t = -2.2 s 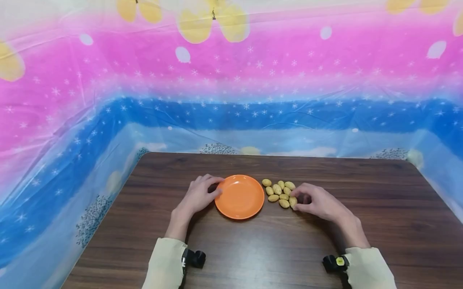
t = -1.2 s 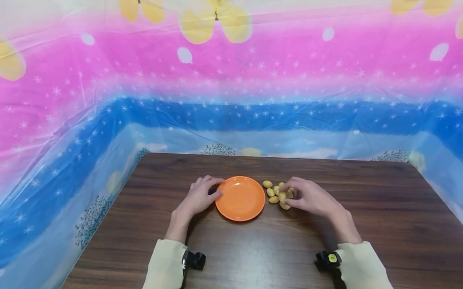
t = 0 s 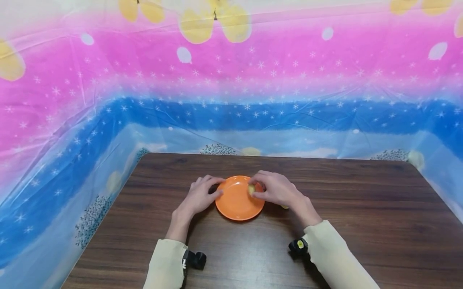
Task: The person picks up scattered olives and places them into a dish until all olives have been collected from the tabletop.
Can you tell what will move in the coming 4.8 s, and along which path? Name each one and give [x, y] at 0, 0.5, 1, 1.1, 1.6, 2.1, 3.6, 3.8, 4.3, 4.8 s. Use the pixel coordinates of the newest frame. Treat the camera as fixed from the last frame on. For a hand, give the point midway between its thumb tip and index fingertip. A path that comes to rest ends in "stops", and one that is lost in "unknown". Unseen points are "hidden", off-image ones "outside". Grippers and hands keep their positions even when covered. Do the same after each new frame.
yellow-green olive: [251, 190] [243, 188] stops
right hand: [245, 187] [238, 185] [237, 186] [237, 186] [237, 187] [237, 185] [261, 180] [265, 180] [274, 179] [280, 181]

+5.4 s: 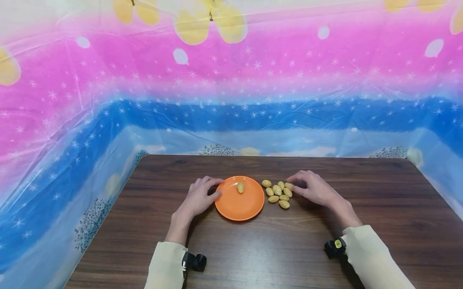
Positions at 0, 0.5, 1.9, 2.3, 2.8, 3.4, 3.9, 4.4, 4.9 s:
yellow-green olive: [289, 185] [290, 185] [274, 181] [267, 181] [260, 182] [251, 184] [246, 185] stops
right hand: [281, 182] [282, 182] [268, 180] [261, 180] [255, 181] [246, 182] [241, 183] [243, 183] [253, 179]

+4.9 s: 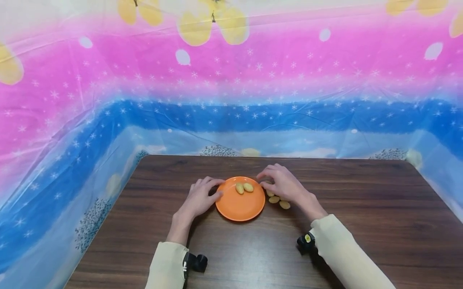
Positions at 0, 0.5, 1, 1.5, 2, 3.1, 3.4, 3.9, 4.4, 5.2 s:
yellow-green olive: [266, 184] [266, 184] [266, 184] [266, 184] [266, 183] [259, 188] [257, 190] [255, 193] [256, 197] [256, 197]
right hand: [254, 180] [258, 179] [259, 179] [258, 180] [259, 181] [252, 185] [250, 187] [248, 190] [251, 187] [260, 186]

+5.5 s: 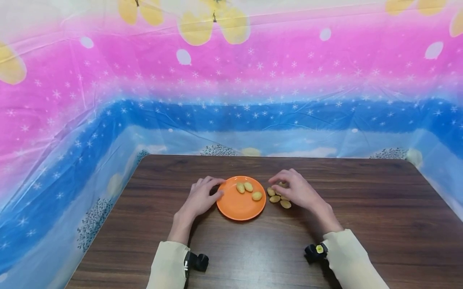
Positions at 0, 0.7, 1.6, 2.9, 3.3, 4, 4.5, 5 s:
yellow-green olive: hidden [282, 185] [282, 185] [279, 183] [274, 182] [259, 184] [248, 189] [245, 194]
right hand: [265, 183] [273, 181] [274, 181] [271, 179] [266, 179] [251, 182] [242, 187] [238, 192]

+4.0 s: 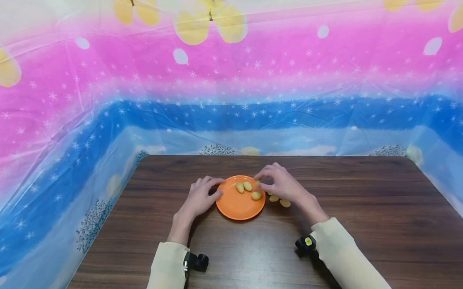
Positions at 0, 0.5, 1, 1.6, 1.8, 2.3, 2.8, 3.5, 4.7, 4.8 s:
yellow-green olive: [258, 183] [248, 188] [244, 194] stops
right hand: [250, 181] [241, 187] [238, 191] [238, 193] [240, 192] [250, 188] [261, 187] [273, 185] [280, 187] [281, 187]

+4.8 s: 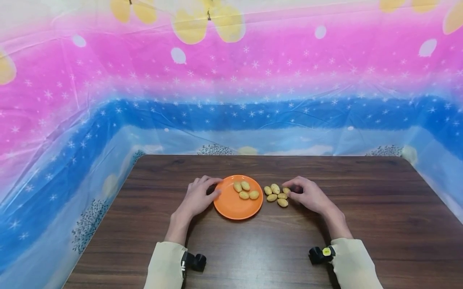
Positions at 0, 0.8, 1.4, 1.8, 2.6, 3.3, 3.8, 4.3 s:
yellow-green olive: [287, 191] [280, 189] [273, 190] [264, 194] [253, 195] stops
right hand: [278, 187] [273, 185] [265, 188] [256, 192] [249, 197] [258, 190] [264, 186] [266, 184]

